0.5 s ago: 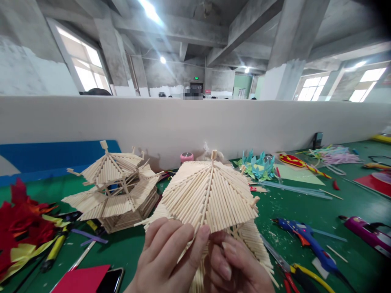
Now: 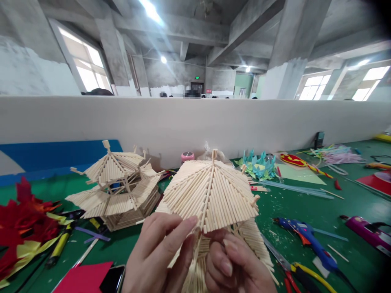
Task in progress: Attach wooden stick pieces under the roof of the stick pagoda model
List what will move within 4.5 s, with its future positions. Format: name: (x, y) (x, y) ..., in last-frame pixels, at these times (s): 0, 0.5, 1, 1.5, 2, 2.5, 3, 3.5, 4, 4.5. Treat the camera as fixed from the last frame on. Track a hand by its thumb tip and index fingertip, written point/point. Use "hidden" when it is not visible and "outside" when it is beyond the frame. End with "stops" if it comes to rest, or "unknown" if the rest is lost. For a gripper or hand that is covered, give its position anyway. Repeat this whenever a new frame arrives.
left hand: (183, 239)/(196, 223) (187, 245)/(203, 236) (191, 245)/(203, 234) (191, 243)/(203, 236) (192, 244)/(204, 236) (189, 243)/(202, 234) (197, 239)/(205, 232) (190, 233)/(197, 232) (193, 233)/(204, 233) (193, 226)/(204, 229)
right hand: (230, 244)/(218, 248) (231, 245)/(219, 246) (226, 250)/(210, 239) stops

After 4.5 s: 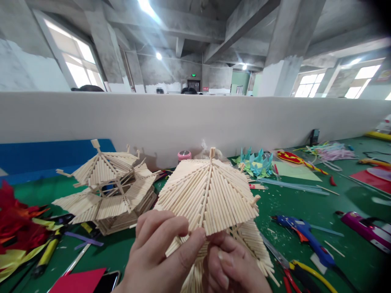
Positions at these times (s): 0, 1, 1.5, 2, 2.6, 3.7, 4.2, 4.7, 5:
left hand: (190, 232)/(201, 234) (186, 245)/(198, 241) (192, 240)/(204, 240) (189, 238)/(203, 236) (191, 236)/(203, 237) outside outside outside outside

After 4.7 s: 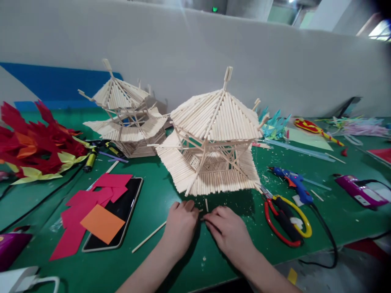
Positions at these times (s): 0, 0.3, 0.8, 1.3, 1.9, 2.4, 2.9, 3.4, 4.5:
short wooden stick piece: (200, 211) (201, 212) (204, 215) (207, 219) (213, 217) (217, 216) (221, 215) (232, 217) (210, 211)
short wooden stick piece: hidden hidden hidden hidden hidden hidden hidden (238, 207) (213, 214)
left hand: (196, 216)/(194, 219) (191, 212)/(194, 217) (192, 213)/(197, 218) (208, 221)/(206, 231) (221, 237)/(219, 244) (216, 223)/(213, 229) (213, 220)/(211, 225) (224, 218)/(224, 225) (216, 215)/(214, 221)
right hand: (210, 222)/(203, 220) (203, 221)/(201, 222) (215, 215)/(211, 214) (222, 211)/(214, 206) (219, 234)/(214, 237) (233, 210)/(234, 215) (246, 175)/(246, 172) (241, 211)/(239, 210) (211, 215)/(209, 214)

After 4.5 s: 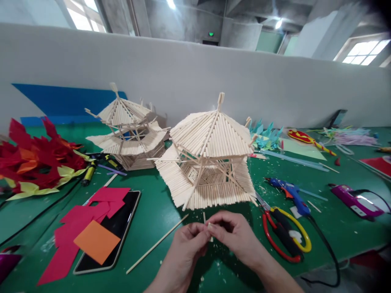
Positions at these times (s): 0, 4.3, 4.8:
short wooden stick piece: (207, 225) (199, 223) (199, 223)
short wooden stick piece: (211, 228) (231, 246) (227, 241)
left hand: (214, 228)/(212, 235) (239, 248)/(239, 270) unknown
right hand: (209, 229)/(207, 228) (233, 254)/(227, 251) (284, 220)/(283, 213)

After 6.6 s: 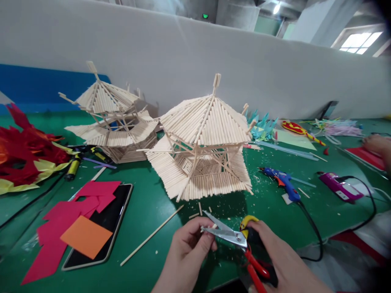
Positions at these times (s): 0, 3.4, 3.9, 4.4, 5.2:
red and yellow handled scissors: (242, 241) hidden (237, 236) (236, 228) hidden
short wooden stick piece: (213, 227) hidden (220, 230) (215, 216) hidden

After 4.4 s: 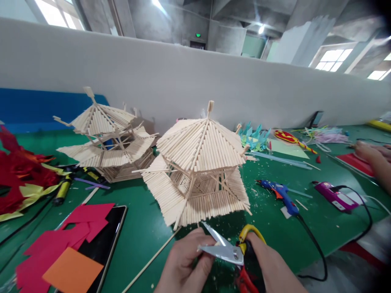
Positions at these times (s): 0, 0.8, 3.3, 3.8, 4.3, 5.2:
red and yellow handled scissors: (238, 256) hidden hidden (238, 278) (242, 271) (238, 281)
left hand: (214, 256)/(225, 263) (213, 257)/(220, 250) unknown

